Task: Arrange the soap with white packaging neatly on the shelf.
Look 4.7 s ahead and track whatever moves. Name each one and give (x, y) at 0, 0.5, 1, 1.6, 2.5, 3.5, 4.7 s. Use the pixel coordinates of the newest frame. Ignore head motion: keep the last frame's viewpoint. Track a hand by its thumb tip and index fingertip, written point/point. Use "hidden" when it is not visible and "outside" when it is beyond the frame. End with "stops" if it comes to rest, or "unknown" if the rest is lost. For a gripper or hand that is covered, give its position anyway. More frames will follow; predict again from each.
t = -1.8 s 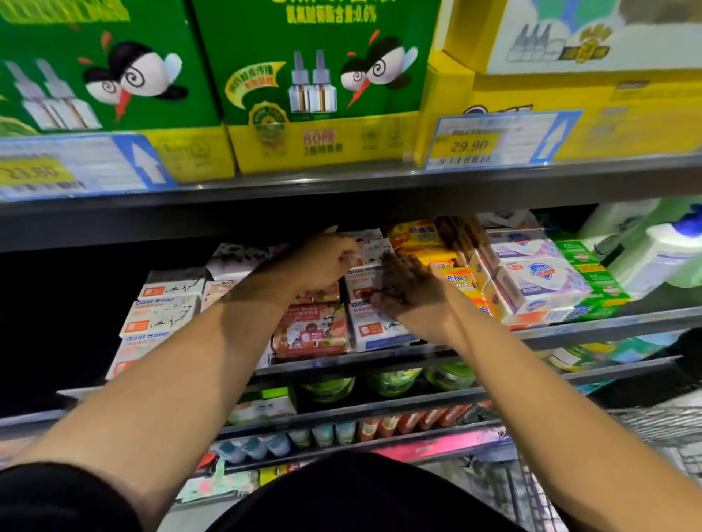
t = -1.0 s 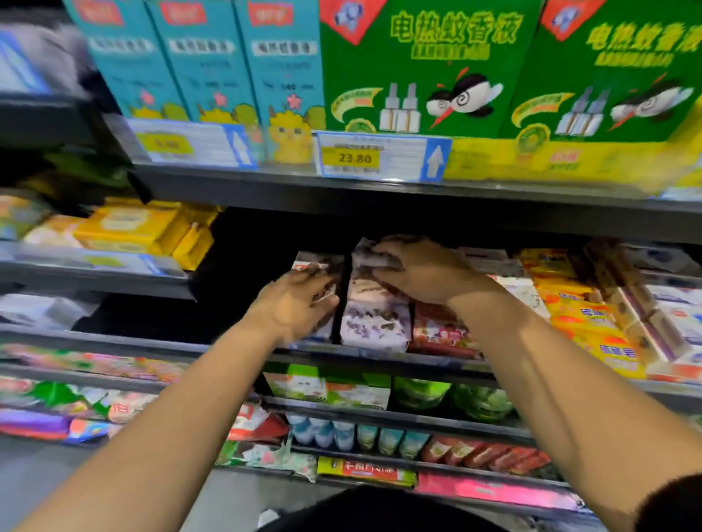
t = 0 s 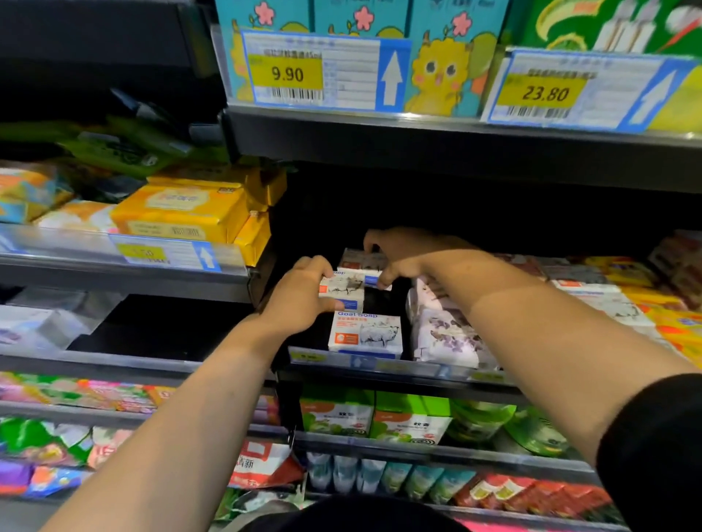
white goat soap box: (365, 333) (365, 333) hidden hidden hidden (374, 328) (625, 285)
white goat soap box: (342, 290) (386, 246) (530, 239) (563, 253) (561, 260) stops
white goat soap box: (363, 263) (450, 210) (637, 291) (654, 335) (651, 325) stops
left hand: (341, 307)/(327, 279) (395, 252)/(377, 225) (544, 242)/(522, 226) (575, 248)/(565, 235) (541, 271)/(547, 251) (382, 342)/(364, 309) (567, 328)/(534, 279)
right hand: (379, 287)/(369, 250) (461, 226)/(465, 190) (649, 305)/(653, 288) (672, 356)/(660, 319) (666, 336)/(637, 284) (404, 311)/(406, 288) (654, 285)/(649, 288)

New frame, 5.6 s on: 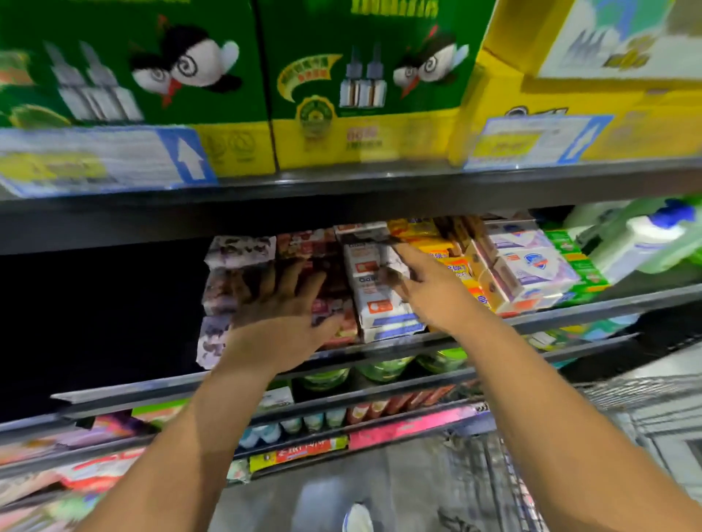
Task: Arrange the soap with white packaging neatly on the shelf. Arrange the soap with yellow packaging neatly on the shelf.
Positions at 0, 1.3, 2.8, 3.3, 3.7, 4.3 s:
yellow sulfur soap packet: (472, 294) (472, 294) (451, 300) (486, 265) (506, 267) (514, 279)
left hand: (338, 314)/(322, 268) (449, 305)/(424, 285) (445, 310)/(429, 261) (460, 313)/(437, 234) (473, 282)/(482, 252) (491, 347)/(516, 270)
right hand: (378, 273)/(378, 256) (472, 316)/(464, 284) (464, 323)/(462, 287) (471, 291)/(484, 262) (521, 261)/(495, 250) (523, 278)/(512, 281)

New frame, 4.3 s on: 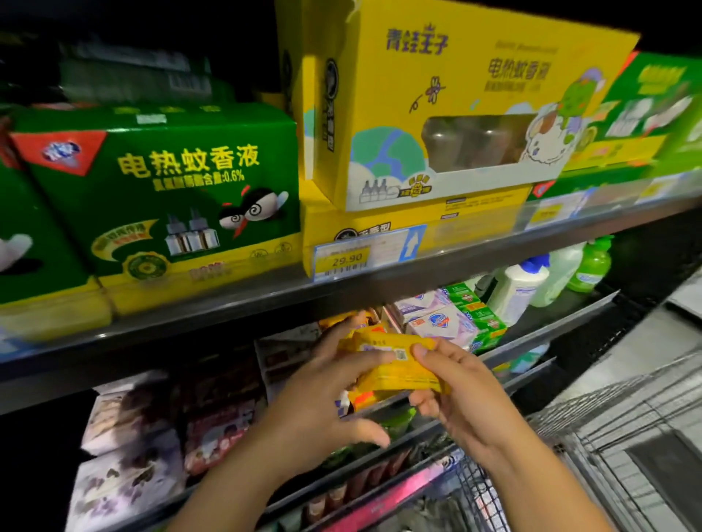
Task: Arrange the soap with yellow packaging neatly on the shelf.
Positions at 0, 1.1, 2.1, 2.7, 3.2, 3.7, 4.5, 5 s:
yellow sulfur soap packet: (395, 363) (374, 363) (393, 387) (386, 383) (375, 373) (299, 375) outside outside
left hand: (392, 433)/(398, 351) (369, 366)/(360, 346) (386, 411)/(382, 369) (368, 350)/(362, 354) (338, 384)/(335, 384) (307, 394)/(297, 332) outside/(2, 494) outside/(16, 489)
right hand: (411, 353)/(405, 357) (391, 386)/(382, 347) (379, 415)/(383, 370) (390, 360)/(389, 379) (396, 389)/(385, 346) (317, 359)/(325, 328) (90, 490)/(127, 487) (98, 486)/(105, 422)

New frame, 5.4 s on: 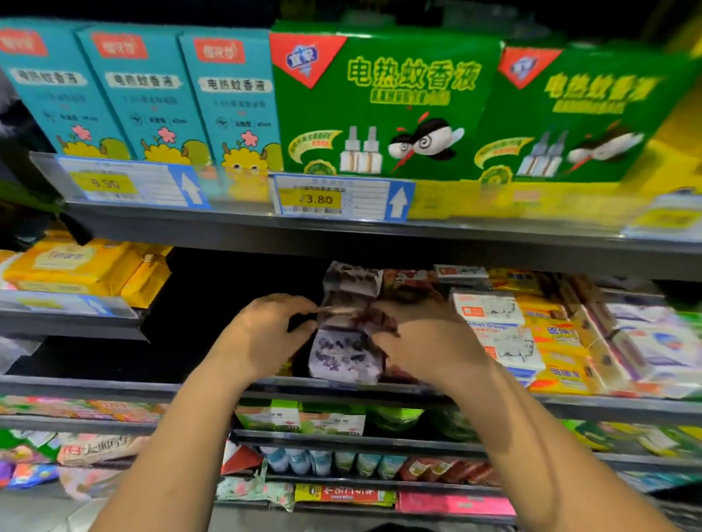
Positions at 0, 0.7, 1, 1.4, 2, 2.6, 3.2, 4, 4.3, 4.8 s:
yellow sulfur soap packet: (552, 332) (552, 332) (543, 333) (595, 340) (595, 426) (651, 415) (691, 396) (651, 390) (672, 400) (689, 407)
left hand: (317, 320)/(321, 305) (537, 324)/(511, 296) (535, 325)/(513, 298) (528, 324)/(513, 302) (567, 429)/(585, 393) (617, 446)/(623, 350) (639, 378)/(645, 366) (679, 416)/(666, 367) (651, 405)/(640, 357) (633, 392)/(639, 350)
right hand: (372, 321)/(368, 300) (564, 343)/(552, 315) (549, 348)/(550, 330) (591, 347)/(597, 327) (637, 401)/(583, 395) (685, 405)/(694, 399) outside/(696, 403) (621, 422)/(619, 385) (663, 430)/(653, 399) (700, 439)/outside

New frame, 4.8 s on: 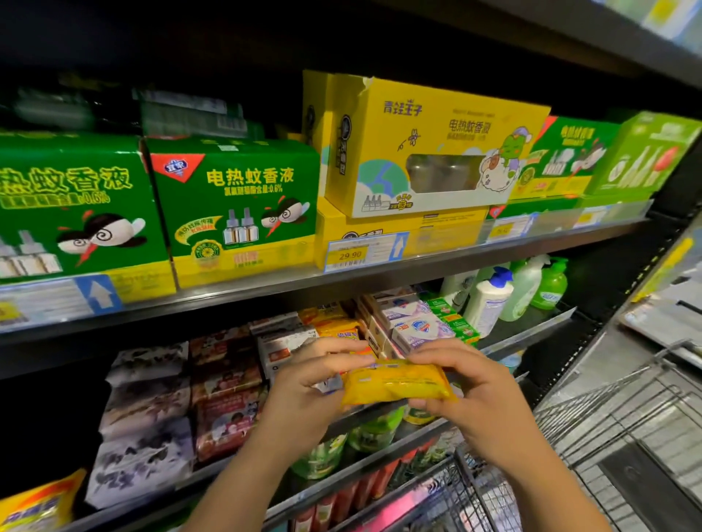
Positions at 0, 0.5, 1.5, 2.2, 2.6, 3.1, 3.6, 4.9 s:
yellow sulfur soap packet: (396, 383) (394, 383) (242, 376) (28, 459) (43, 458) (26, 466) stops
yellow sulfur soap packet: hidden hidden hidden (278, 355) (278, 355) (310, 345) (329, 339) (358, 342)
left hand: (374, 384)/(371, 350) (385, 375)/(375, 363) (262, 404)/(248, 336) (31, 466)/(36, 443) (37, 459)/(38, 429) (238, 355)/(241, 338) (327, 351)/(300, 318) (323, 349)/(310, 323)
right hand: (406, 403)/(406, 357) (401, 377)/(402, 371) (266, 355)/(255, 370) (115, 455)/(119, 403) (112, 458)/(113, 418) (305, 322)/(325, 335) (345, 346)/(345, 337) (388, 345)/(382, 339)

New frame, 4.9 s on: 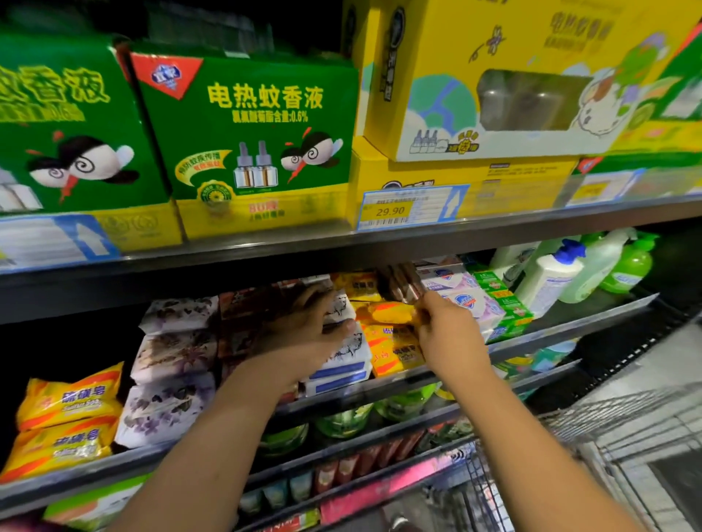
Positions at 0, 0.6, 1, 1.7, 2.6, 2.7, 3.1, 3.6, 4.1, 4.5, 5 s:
yellow sulfur soap packet: (392, 314) (335, 367) (279, 397) (314, 415) (329, 380) (327, 378) (334, 372) (322, 367) (337, 374) (337, 371) (193, 410)
left hand: (353, 318)/(341, 288) (331, 369)/(334, 334) (289, 423)/(248, 319) (302, 394)/(305, 368) (317, 373)/(321, 349) (336, 367)/(327, 339) (334, 380)/(314, 329) (326, 386)/(321, 347) (332, 350)/(319, 333) (355, 388)/(350, 327) (231, 430)/(229, 355)
right hand: (426, 320)/(420, 313) (366, 365)/(371, 340) (329, 366)/(328, 370) (345, 397)/(337, 377) (345, 397)/(352, 386) (333, 404)/(347, 389) (353, 391)/(355, 366) (357, 379)/(354, 341) (354, 353)/(357, 342) (340, 387)/(341, 357) (248, 402)/(223, 370)

